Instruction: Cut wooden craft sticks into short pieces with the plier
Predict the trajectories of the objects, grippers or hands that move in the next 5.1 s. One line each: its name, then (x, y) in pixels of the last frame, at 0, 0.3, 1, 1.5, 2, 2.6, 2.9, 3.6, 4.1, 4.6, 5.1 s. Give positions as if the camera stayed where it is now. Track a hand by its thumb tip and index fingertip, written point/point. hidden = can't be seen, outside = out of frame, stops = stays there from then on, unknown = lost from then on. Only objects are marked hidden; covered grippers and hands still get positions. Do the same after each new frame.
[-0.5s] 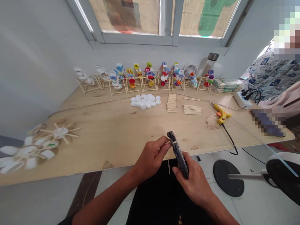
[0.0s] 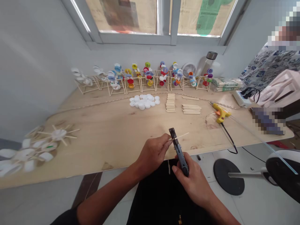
thin wooden craft stick: (176, 138) (176, 139) (179, 143) (179, 143) (179, 143) (179, 139) (179, 140) (180, 141) (178, 138) (179, 138) (175, 138)
left hand: (171, 142)/(170, 148) (172, 142)/(172, 149) (175, 144)/(173, 152) (174, 144)/(170, 153) (174, 144)/(170, 153) (172, 143)/(173, 147) (170, 147)/(173, 144) (174, 144)/(176, 149) (170, 144)/(173, 143) (172, 141)/(174, 148) (168, 142)/(169, 147)
right hand: (175, 168)/(175, 163) (177, 167)/(177, 162) (182, 166)/(180, 156) (181, 167)/(180, 158) (180, 167)/(180, 163) (178, 163)/(182, 165) (178, 164)/(181, 165) (179, 164)/(182, 165) (177, 162)/(181, 164) (178, 162)/(181, 163) (174, 160)/(178, 164)

